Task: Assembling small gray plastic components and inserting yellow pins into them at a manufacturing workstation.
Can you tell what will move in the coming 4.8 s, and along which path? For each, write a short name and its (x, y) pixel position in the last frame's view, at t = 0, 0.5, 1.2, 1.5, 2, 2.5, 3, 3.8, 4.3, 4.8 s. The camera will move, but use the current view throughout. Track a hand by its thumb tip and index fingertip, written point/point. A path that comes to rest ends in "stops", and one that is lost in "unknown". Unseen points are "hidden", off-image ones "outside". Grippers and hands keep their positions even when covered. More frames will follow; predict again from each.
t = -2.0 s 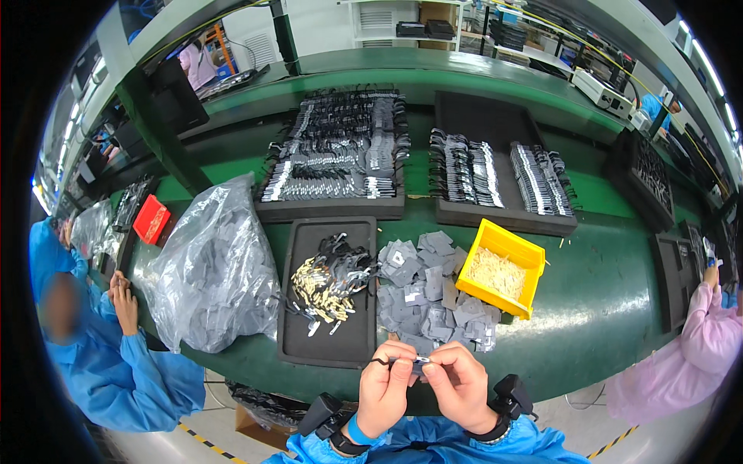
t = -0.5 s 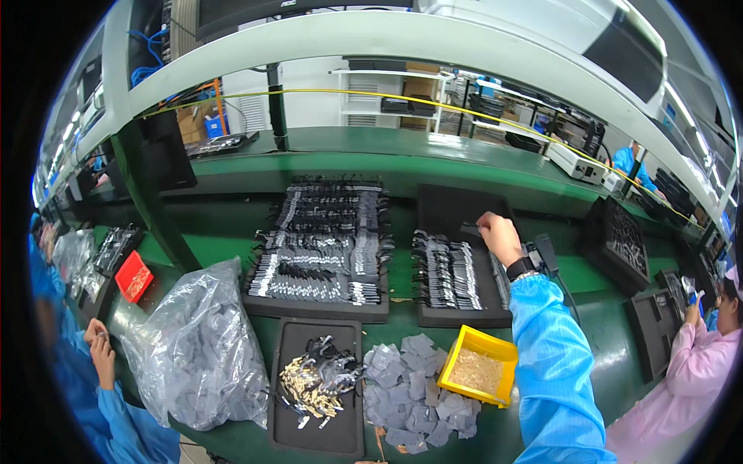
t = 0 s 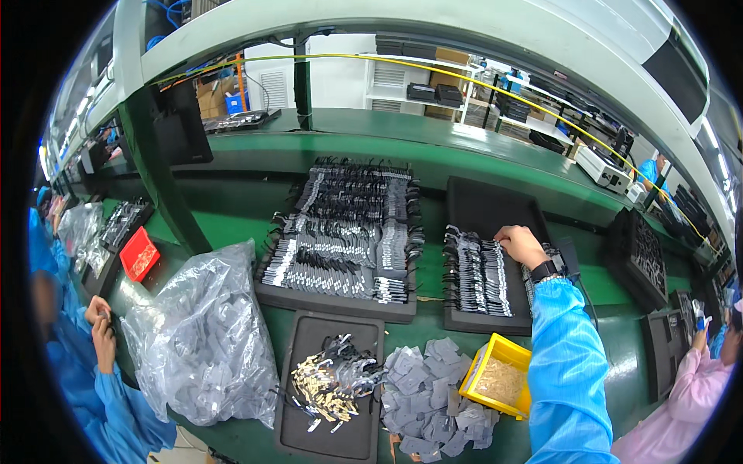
black flex cable with yellow tabs: hidden hidden hidden hidden (307, 415) (346, 436) (346, 436) (362, 441) (365, 456) (352, 449)
left hand: outside outside (314, 424)/(304, 418) (314, 420)/(303, 414) (298, 427)/(300, 426) (326, 441)/(334, 439) (337, 444)/(335, 440) (345, 450)/(345, 443) (346, 457)/(348, 442) (320, 447)/(329, 437)
right hand: (502, 242)/(497, 237) (508, 242)/(501, 237) outside outside outside (350, 449)/(348, 438) (348, 445)/(344, 444) (358, 458)/(356, 460) (375, 458)/(373, 451) (378, 440)/(367, 421)

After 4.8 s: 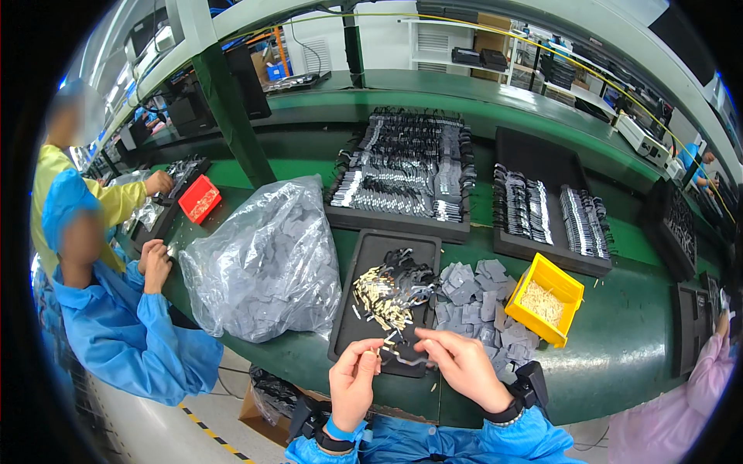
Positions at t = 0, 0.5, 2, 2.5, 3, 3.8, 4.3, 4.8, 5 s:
black flex cable with yellow tabs: (403, 357) (426, 373) (435, 380) (429, 370) (445, 371) (444, 365) (447, 375) (441, 374) (432, 363)
left hand: (373, 352)/(382, 343) (405, 374)/(409, 365) (432, 383)/(436, 377) (420, 374)/(429, 360) (438, 381)/(444, 372) (439, 379)/(445, 362) (443, 383)/(441, 365) (435, 379)/(432, 357) (426, 372)/(432, 355)
right hand: (428, 349)/(420, 330) (450, 377)/(432, 374) (468, 374)/(473, 370) (573, 306)/(575, 303) (458, 381)/(462, 373) (575, 315)/(576, 311) (458, 380)/(460, 373) (499, 360)/(502, 357) (576, 312)/(578, 310)

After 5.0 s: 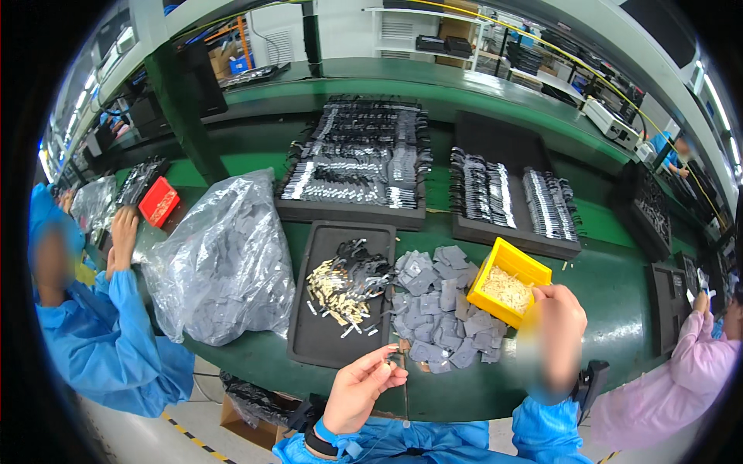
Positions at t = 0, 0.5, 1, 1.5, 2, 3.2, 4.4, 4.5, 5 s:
black flex cable with yellow tabs: (392, 358) (408, 365) (408, 360) (400, 363) (410, 363) (401, 360) (391, 355) (392, 355) (432, 383)
left hand: (386, 368)/(392, 349) (402, 375)/(407, 357) (400, 380)/(408, 358) (396, 373)/(403, 357) (401, 383)/(409, 363) (396, 371)/(396, 350) (392, 360)/(391, 343) (391, 359)/(391, 343) (421, 367)/(425, 345)
right hand: (543, 298)/(545, 296) (428, 369)/(429, 361) (418, 369)/(418, 362) (457, 351)/(460, 348) (420, 371)/(419, 362) (537, 291)/(541, 279) (545, 299)/(548, 299) (544, 298)/(546, 298) (442, 395)/(435, 387)

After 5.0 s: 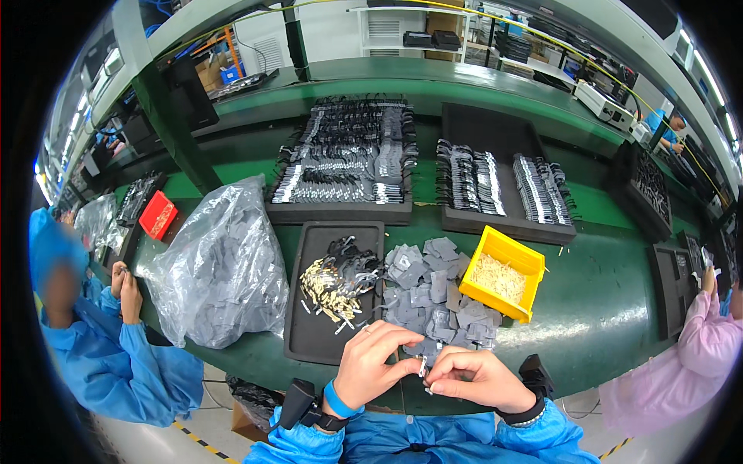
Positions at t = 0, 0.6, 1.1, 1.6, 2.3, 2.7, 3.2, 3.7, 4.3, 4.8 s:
black flex cable with yellow tabs: (425, 376) (488, 397) (462, 397) (438, 373) (406, 376) stops
flat gray plastic piece: (425, 350) (423, 348) (394, 346) (408, 379) (395, 382) stops
left hand: (414, 359)/(416, 337) (425, 365)/(422, 337) (406, 346)/(404, 341) (402, 398)/(414, 358) (386, 378)/(390, 362) (387, 379)/(391, 362) (387, 381)/(391, 362) (386, 381)/(391, 364) (389, 383)/(390, 366) (391, 385)/(389, 368)
right hand: (434, 388)/(427, 379) (488, 396)/(492, 396) (457, 405)/(462, 408) (441, 377)/(438, 382) (408, 386)/(405, 388) stops

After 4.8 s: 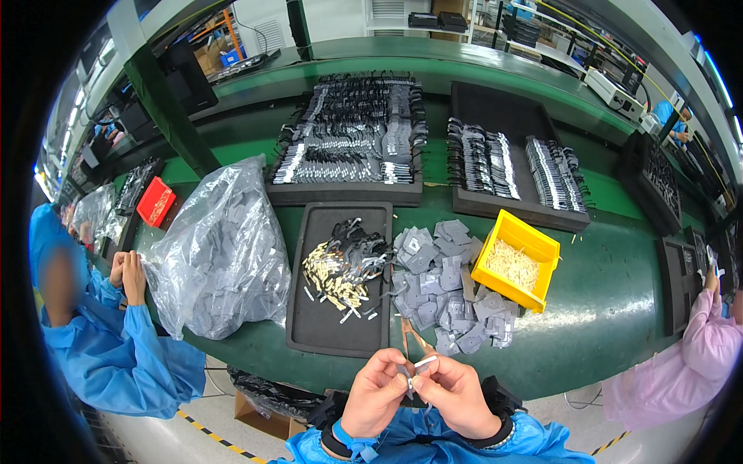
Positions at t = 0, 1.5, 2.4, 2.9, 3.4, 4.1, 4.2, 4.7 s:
black flex cable with yellow tabs: (418, 371) (422, 379) (418, 370) (405, 382) (401, 386) (376, 370) (368, 371) (332, 379)
flat gray plastic piece: (407, 377) (409, 383) (401, 377) (398, 387) (394, 393) (365, 377) (360, 377) (326, 385)
left hand: (402, 378)/(400, 359) (407, 387)/(405, 368) (394, 368)/(402, 351) (395, 371)/(409, 356) (393, 367)/(411, 358) (363, 377)/(367, 350) (365, 386)/(359, 356) (335, 379)/(328, 364)
right hand: (415, 380)/(414, 379) (415, 394)/(418, 391) (415, 383)/(426, 376) (422, 377)/(413, 362) (411, 380)/(405, 370) (386, 371)/(385, 362) (382, 369)/(381, 361) (347, 377)/(343, 369)

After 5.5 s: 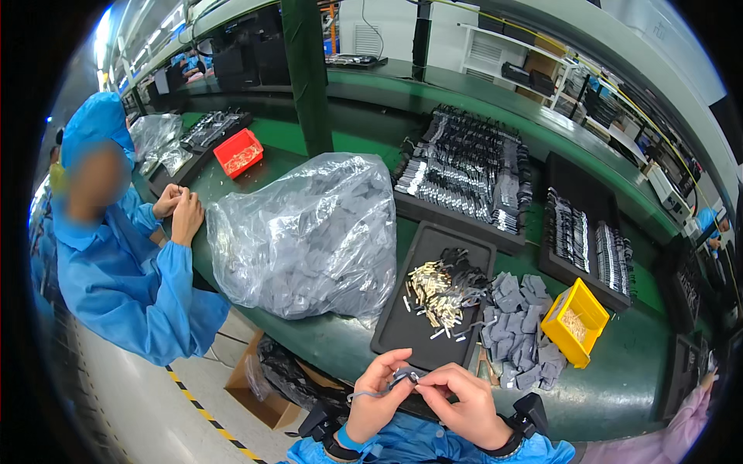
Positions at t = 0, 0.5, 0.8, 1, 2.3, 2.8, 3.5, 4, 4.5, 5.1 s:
black flex cable with yellow tabs: (401, 378) (407, 378) (406, 378) (407, 376) (408, 388) (416, 383) (420, 385) (421, 389) (425, 382) (422, 379)
flat gray plastic piece: (402, 376) (409, 377) (409, 377) (409, 375) (409, 388) (417, 383) (420, 386) (424, 389) (429, 382) (425, 380)
left hand: (412, 380)/(411, 361) (419, 384)/(421, 366) (418, 382)/(421, 366) (419, 382)/(420, 365) (420, 393)/(422, 382) (424, 388)/(427, 378) (425, 390)/(424, 372) (436, 395)/(431, 363) (439, 390)/(431, 353) (428, 386)/(430, 350)
right hand: (422, 391)/(426, 382) (435, 384)/(435, 376) (431, 383)/(433, 376) (431, 381)/(433, 375) (433, 396)/(435, 390) (433, 400)/(432, 386) (440, 397)/(442, 386) (442, 399)/(447, 393) (443, 393)/(451, 390) (453, 388)/(436, 385)

